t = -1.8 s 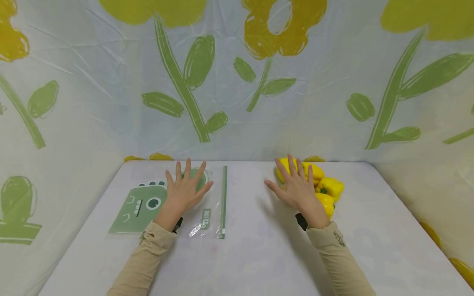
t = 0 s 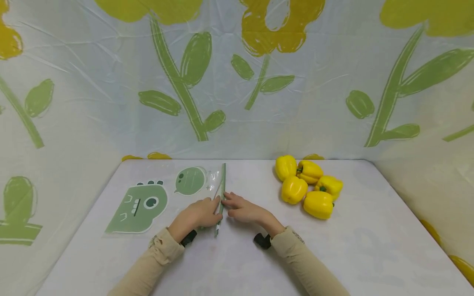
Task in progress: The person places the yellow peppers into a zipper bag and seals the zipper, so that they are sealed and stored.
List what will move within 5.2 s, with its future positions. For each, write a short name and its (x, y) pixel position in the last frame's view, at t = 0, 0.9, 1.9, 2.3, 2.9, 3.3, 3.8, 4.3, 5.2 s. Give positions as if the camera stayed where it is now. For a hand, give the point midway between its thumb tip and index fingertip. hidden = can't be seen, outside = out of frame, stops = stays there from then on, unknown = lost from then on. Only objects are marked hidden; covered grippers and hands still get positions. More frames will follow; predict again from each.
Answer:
yellow bell pepper: (294, 190) (294, 190) (294, 190) (291, 192) (279, 191) (255, 173) (227, 188) (219, 180) (213, 178)
left hand: (220, 207) (219, 212) (219, 223) (219, 223) (220, 224) stops
right hand: (226, 208) (225, 209) (285, 174) (298, 190) (283, 190) (258, 176) (230, 188) (220, 179) (218, 179)

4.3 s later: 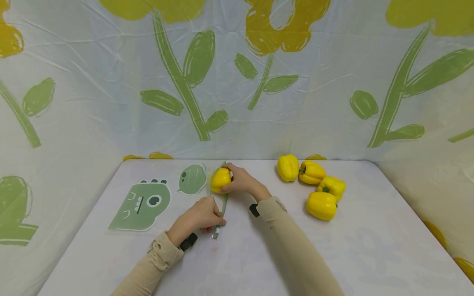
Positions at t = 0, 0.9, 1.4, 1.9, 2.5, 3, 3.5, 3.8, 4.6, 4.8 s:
yellow bell pepper: (221, 181) (216, 178) (211, 179) (205, 177) (198, 178) stops
yellow bell pepper: (288, 168) (288, 168) (288, 168) (288, 168) (288, 168) (281, 175) (270, 186) (265, 181) (230, 182) (229, 181)
left hand: (222, 227) (221, 228) (225, 220) (224, 222) (226, 220) stops
right hand: (222, 180) (220, 179) (217, 181) (215, 181) (283, 158) (284, 169) (275, 184) (268, 179) (231, 180) (230, 180)

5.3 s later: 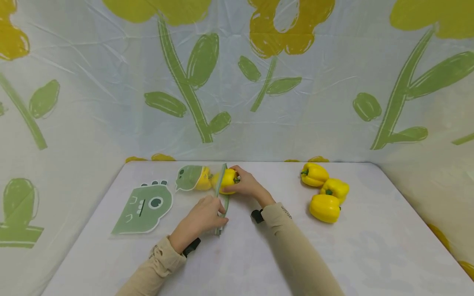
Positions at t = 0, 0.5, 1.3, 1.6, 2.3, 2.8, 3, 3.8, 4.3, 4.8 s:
yellow bell pepper: (224, 182) (221, 181) (218, 181) (213, 180) (208, 179) stops
yellow bell pepper: (325, 208) (325, 208) (325, 208) (325, 208) (325, 208) (325, 208) (325, 208) (320, 209) (297, 190) (250, 179)
right hand: (226, 181) (223, 180) (223, 182) (222, 182) (233, 177) (315, 165) (331, 185) (322, 209) (299, 191) (251, 180)

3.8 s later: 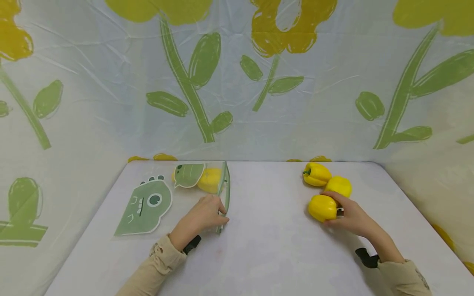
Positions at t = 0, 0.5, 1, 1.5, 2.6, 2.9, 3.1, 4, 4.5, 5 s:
yellow bell pepper: (323, 208) (300, 190) (252, 178) (227, 195) (217, 195) (211, 195) stops
right hand: (325, 208) (302, 190) (253, 180) (227, 196) (226, 194) (222, 196) (222, 196) (317, 154) (346, 178) (340, 185)

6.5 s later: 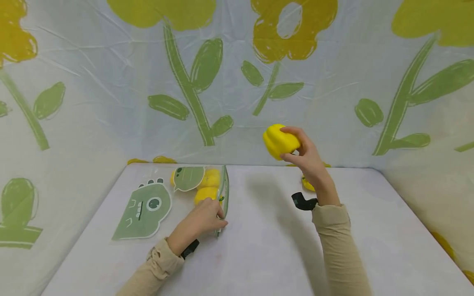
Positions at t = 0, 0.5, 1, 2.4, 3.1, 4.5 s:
yellow bell pepper: (281, 142) (241, 177) (239, 197) (219, 197) (219, 196) (204, 197)
right hand: (283, 143) (243, 176) (241, 196) (229, 200) (228, 196) (223, 204)

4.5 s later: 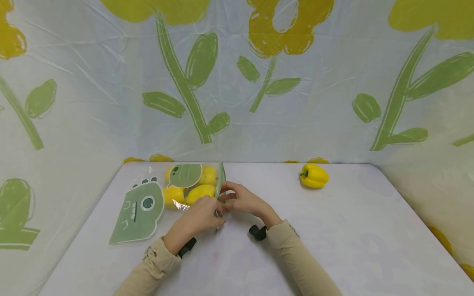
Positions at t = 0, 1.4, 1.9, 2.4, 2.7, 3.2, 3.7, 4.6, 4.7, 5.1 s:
yellow bell pepper: (314, 175) (308, 176) (303, 178) (291, 175) (271, 173) (237, 184) (227, 187) (217, 189) stops
right hand: (221, 202) (307, 174) (310, 180) (294, 176) (273, 174) (237, 185) (234, 186) (227, 184) (226, 183) (222, 184)

